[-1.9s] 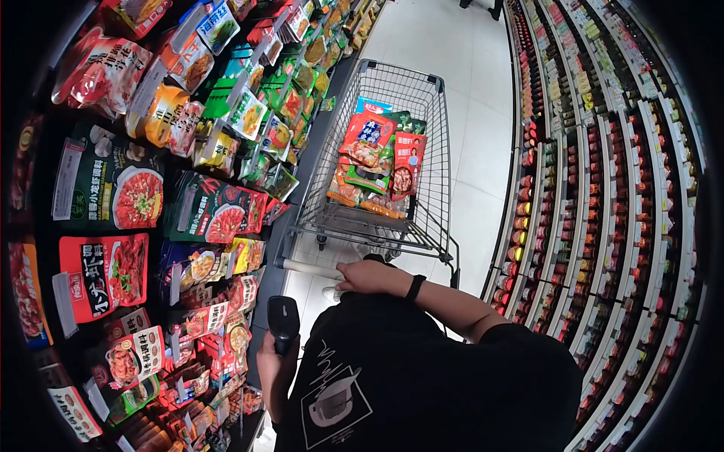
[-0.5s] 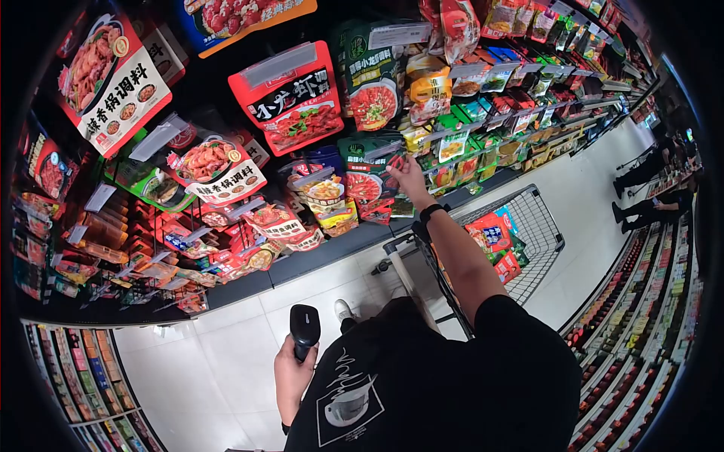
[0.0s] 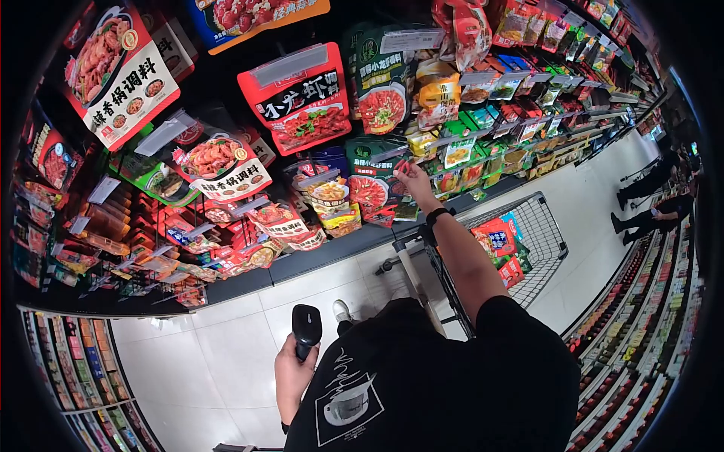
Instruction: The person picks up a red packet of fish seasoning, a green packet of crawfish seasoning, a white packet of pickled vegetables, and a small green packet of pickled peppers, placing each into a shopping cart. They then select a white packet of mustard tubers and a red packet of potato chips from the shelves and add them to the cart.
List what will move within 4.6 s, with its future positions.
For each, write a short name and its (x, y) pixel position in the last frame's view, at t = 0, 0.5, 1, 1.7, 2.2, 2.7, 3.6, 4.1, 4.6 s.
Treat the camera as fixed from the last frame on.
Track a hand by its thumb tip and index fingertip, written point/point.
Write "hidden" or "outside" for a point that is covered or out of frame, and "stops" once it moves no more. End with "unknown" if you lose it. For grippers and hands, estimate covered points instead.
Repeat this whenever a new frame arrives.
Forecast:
black handheld barcode scanner: (307, 325) (309, 326) (309, 316) (301, 304) (283, 301) (320, 288) (413, 269) (404, 285) (352, 330)
dark green crawfish seasoning packet: (376, 173) (376, 174) (379, 183) (375, 187) (370, 230) (525, 276) (505, 261) (498, 251) (498, 251)
left hand: (317, 346)/(304, 336) (320, 345)/(308, 335) (317, 336)/(305, 327) (308, 327)/(298, 313) (286, 322)/(278, 308) (312, 308)/(312, 291) (409, 291)/(404, 274) (401, 307)/(395, 293) (345, 349)/(343, 336)
right hand: (394, 171)/(397, 168) (387, 174)/(390, 176) (399, 169)/(396, 175) (393, 172)/(394, 182) (389, 216)/(389, 223) (543, 293)/(536, 290) (521, 267)/(512, 271) (510, 275)/(510, 274) (445, 339)/(454, 333)

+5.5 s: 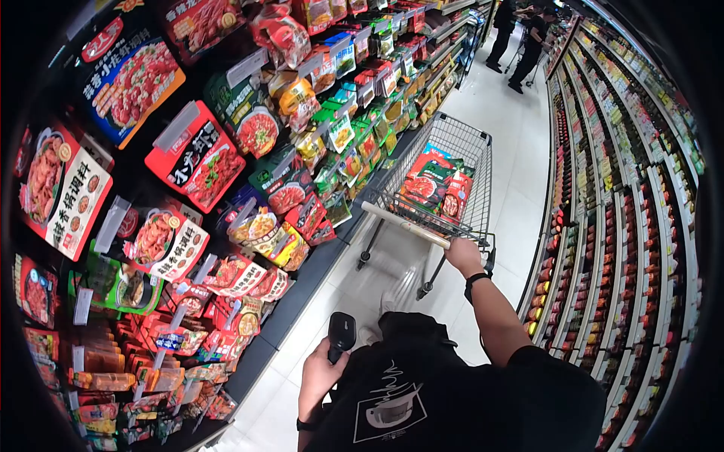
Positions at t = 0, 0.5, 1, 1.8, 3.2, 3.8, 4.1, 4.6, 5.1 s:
wire shopping cart: (436, 186) (447, 163) (457, 147) (458, 138) (466, 122) stops
black handheld barcode scanner: (342, 333) (372, 299) (433, 249) (430, 192) (430, 130) (430, 161) (419, 196) (403, 239) (400, 201)
left hand: (347, 354)/(337, 341) (379, 319)/(366, 308) (441, 265)/(427, 255) (434, 203)/(423, 200) (443, 133)/(429, 138) (446, 164)/(431, 171) (437, 197)/(425, 208) (423, 240)/(410, 250) (419, 201)/(406, 210)
right hand: (447, 247)/(452, 247) (460, 216)/(462, 214) (467, 191)/(470, 191) (483, 171)/(488, 172) (453, 141)/(456, 139) (412, 120)/(415, 118) (344, 124)/(346, 122) (338, 132)/(343, 127) (342, 133)/(339, 129)

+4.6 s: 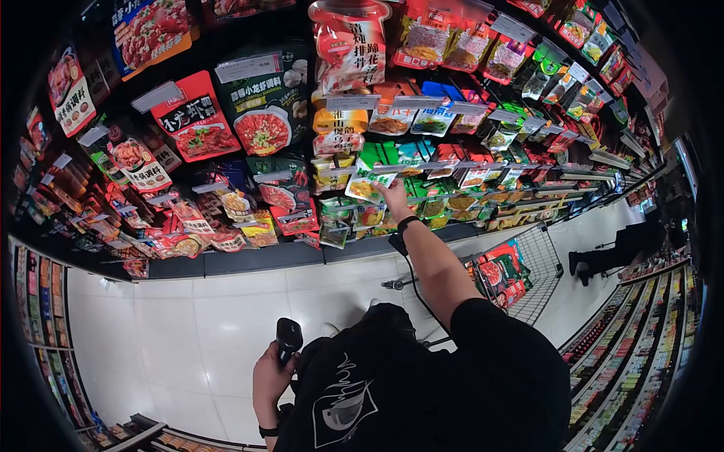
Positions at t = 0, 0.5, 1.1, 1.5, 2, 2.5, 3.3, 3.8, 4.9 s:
black handheld barcode scanner: (288, 337) (318, 310) (365, 295) (375, 289) (374, 286) (375, 283) (351, 283) (352, 283) (449, 264)
white and green mustard tuber packet: (370, 181) (372, 182) (379, 184) (376, 183) (372, 182) (375, 191) (404, 250) (477, 271) (498, 274)
left hand: (299, 356)/(285, 349) (330, 330)/(315, 323) (380, 311)/(361, 310) (388, 305)/(370, 304) (388, 302)/(370, 299) (388, 300)/(369, 294) (361, 304)/(345, 296) (348, 301)/(343, 288) (449, 283)/(443, 269)
right hand: (373, 182)/(388, 180) (373, 188)/(380, 179) (384, 187)/(395, 181) (387, 188)/(398, 181) (380, 188)/(388, 182) (381, 187)/(379, 181) (409, 241)/(402, 241) (486, 270)/(481, 267) (508, 271)/(506, 276)

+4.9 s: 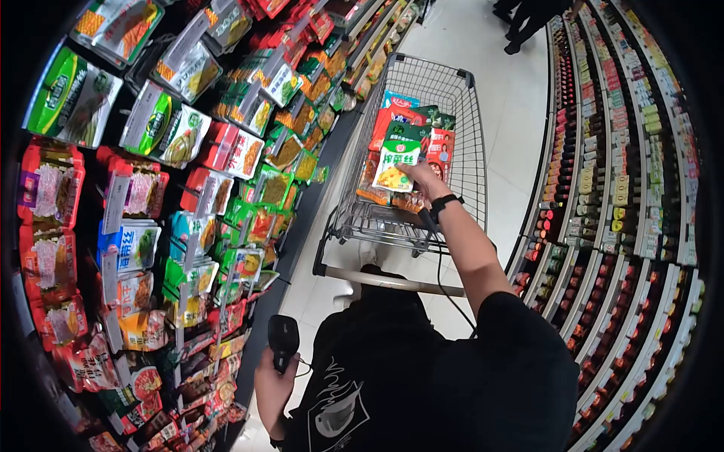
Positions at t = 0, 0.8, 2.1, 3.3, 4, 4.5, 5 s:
wire shopping cart: (407, 167) (406, 205) (446, 130) (440, 118) stops
black handheld barcode scanner: (283, 337) (338, 395) (349, 411) (321, 327) (325, 323) (321, 310) (317, 309)
white and green mustard tuber packet: (397, 165) (409, 133) stops
left hand: (297, 358)/(283, 349) (354, 405)/(342, 401) (365, 420)/(352, 416) (335, 344)/(323, 338) (337, 326)/(334, 326) (330, 312)/(332, 312) unknown
right hand: (397, 166)/(403, 164) (365, 294)/(341, 277) (444, 197)/(444, 187) (408, 280)/(415, 276) (360, 221)/(364, 221) (328, 182)/(330, 176) unknown

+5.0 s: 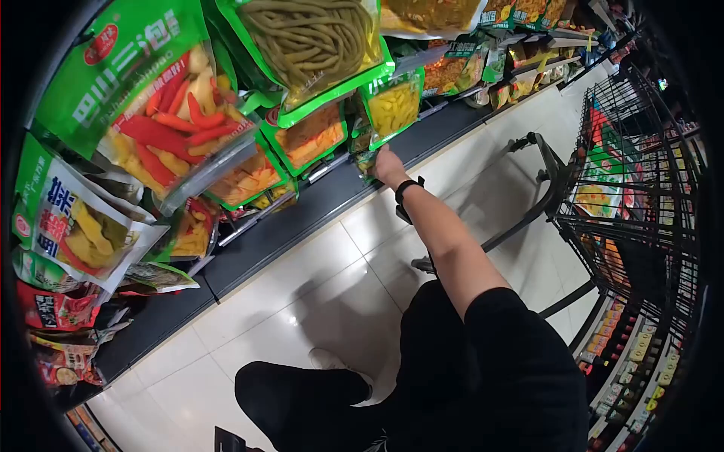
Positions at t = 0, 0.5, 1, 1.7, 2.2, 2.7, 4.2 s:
black handheld barcode scanner: outside (229, 441) (237, 435) (255, 450) (241, 447) (235, 437) (268, 403)
small green pickled pepper packet: (381, 173) (379, 186) (400, 180) (387, 171) (382, 165) (373, 184) (374, 195)

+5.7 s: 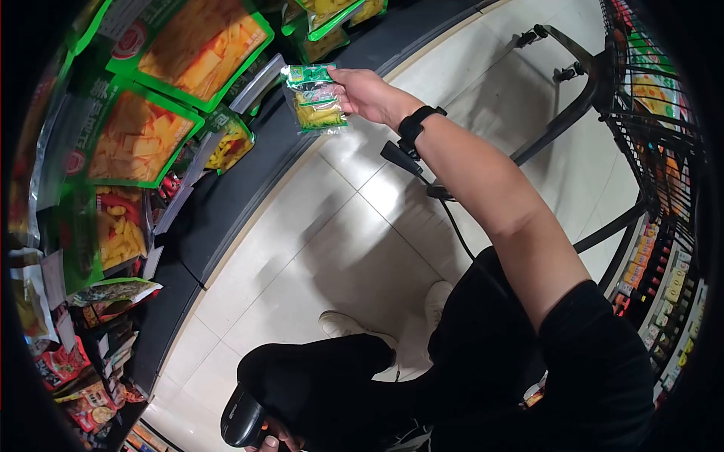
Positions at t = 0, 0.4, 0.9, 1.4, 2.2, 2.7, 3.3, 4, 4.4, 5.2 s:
black handheld barcode scanner: (243, 418) (245, 419) (241, 407) (240, 392) (234, 398) (238, 398) (239, 394) (238, 393) stops
small green pickled pepper packet: (315, 98) (316, 93) (327, 86) (316, 56) (331, 51) (302, 74) (328, 68) (330, 70) (310, 84) (300, 95)
left hand: (271, 439)/(268, 420) (272, 438)/(269, 421) (266, 428)/(266, 411) (263, 422)/(265, 406) (256, 421)/(257, 412) (262, 424)/(259, 411) (261, 417)/(260, 405) (260, 412)/(260, 400) (259, 414)/(259, 401) (256, 419)/(258, 406)
right hand: (331, 70)/(320, 80) (336, 60)/(323, 72) (339, 57)/(329, 68) (330, 50)/(328, 47) (345, 42)/(341, 41) (302, 58)/(305, 62) (337, 35)/(331, 47) (346, 33)/(332, 41) (304, 71)/(311, 66) (321, 85)/(322, 81)

